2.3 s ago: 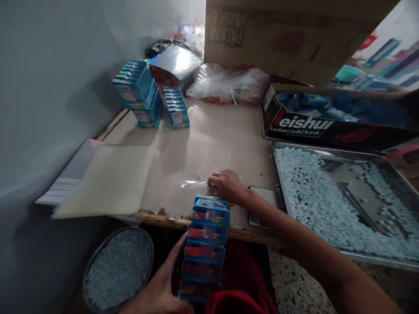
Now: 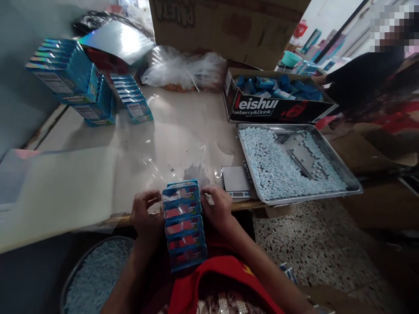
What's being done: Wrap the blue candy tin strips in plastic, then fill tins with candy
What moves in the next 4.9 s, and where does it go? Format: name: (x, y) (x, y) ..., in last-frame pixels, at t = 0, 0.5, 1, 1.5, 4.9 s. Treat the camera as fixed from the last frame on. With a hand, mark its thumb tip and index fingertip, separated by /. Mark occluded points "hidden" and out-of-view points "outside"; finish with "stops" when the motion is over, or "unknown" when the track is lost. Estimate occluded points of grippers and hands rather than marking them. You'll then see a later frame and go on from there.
clear plastic sleeve: (180, 166) (178, 163) (186, 181) (190, 214) hidden
left hand: (168, 198)/(158, 194) (166, 205)/(167, 206) (174, 235)/(177, 238) (186, 273)/(173, 237) (113, 242)/(113, 231)
right hand: (203, 194)/(201, 195) (204, 199)/(200, 202) (214, 230)/(209, 237) (217, 258)/(215, 253) (287, 246)/(283, 241)

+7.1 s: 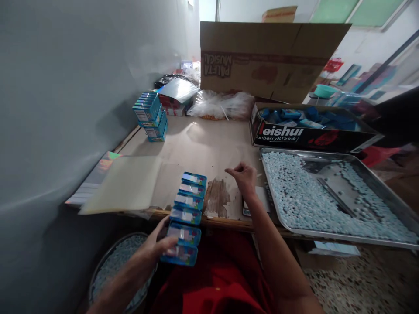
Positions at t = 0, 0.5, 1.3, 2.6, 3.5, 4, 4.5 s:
strip of blue candy tins: (186, 218) (207, 236) (207, 236) (207, 223) (206, 225) (205, 226) (202, 229)
clear plastic sleeve: (232, 157) (227, 155) (215, 170) (214, 165) (210, 172) (206, 173) (207, 175)
left hand: (176, 234)/(179, 216) (186, 228)/(185, 218) (201, 182)/(198, 190) (193, 198)/(195, 196) (192, 206)/(188, 201) (191, 203)/(194, 202) (190, 210)/(190, 212)
right hand: (227, 168)/(236, 174) (214, 172)/(213, 174) (227, 190)/(227, 193) (228, 204)/(225, 197) (227, 210)/(223, 203) (226, 203)/(228, 197) (224, 213)/(224, 218)

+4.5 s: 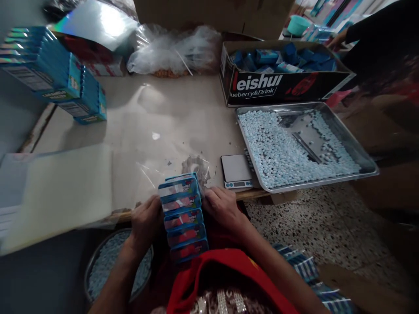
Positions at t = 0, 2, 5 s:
strip of blue candy tins: (183, 218) (198, 199) hidden
clear plastic sleeve: (175, 157) (197, 198) hidden
left hand: (164, 204)/(165, 205) (199, 245)/(190, 221) unknown
right hand: (204, 196)/(206, 200) (212, 241)/(214, 218) unknown

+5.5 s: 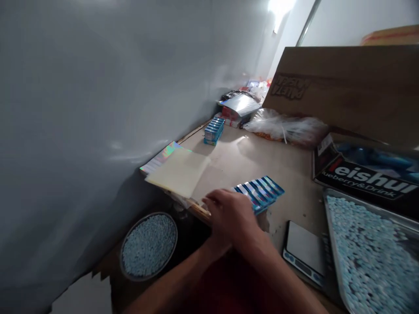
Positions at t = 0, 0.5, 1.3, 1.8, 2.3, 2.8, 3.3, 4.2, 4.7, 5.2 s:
strip of blue candy tins: hidden (259, 208) (259, 208) (265, 215) (242, 243) (245, 240) (245, 240) (242, 241) (240, 238) (236, 240)
clear plastic sleeve: hidden (183, 176) (355, 136) (298, 178) (283, 182) (257, 182) (261, 186) (252, 182) (257, 184) (248, 177)
right hand: (206, 202)/(207, 205) (188, 200)/(190, 198) (337, 178)/(325, 178) (289, 194)/(287, 200) (294, 204)/(294, 206) (256, 196)/(255, 201) (269, 214)/(262, 213) (270, 226)/(272, 220) (267, 228)/(269, 221) (263, 235)/(261, 236)

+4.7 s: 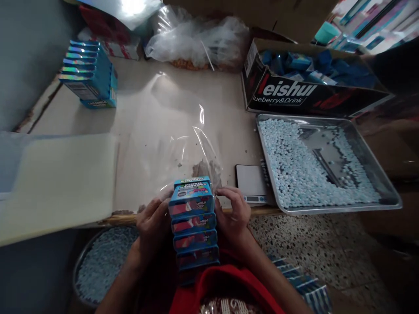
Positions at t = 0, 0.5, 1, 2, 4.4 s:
strip of blue candy tins: (194, 227) (193, 226) (207, 236) (204, 229) outside
clear plastic sleeve: (191, 153) (177, 147) (211, 178) (206, 228) outside
left hand: (170, 208)/(177, 200) (172, 208)/(171, 212) (189, 233)/(189, 234) (198, 282)/(192, 247) outside
right hand: (217, 199)/(217, 194) (216, 207)/(214, 208) (233, 237)/(233, 241) (223, 277)/(226, 251) unknown

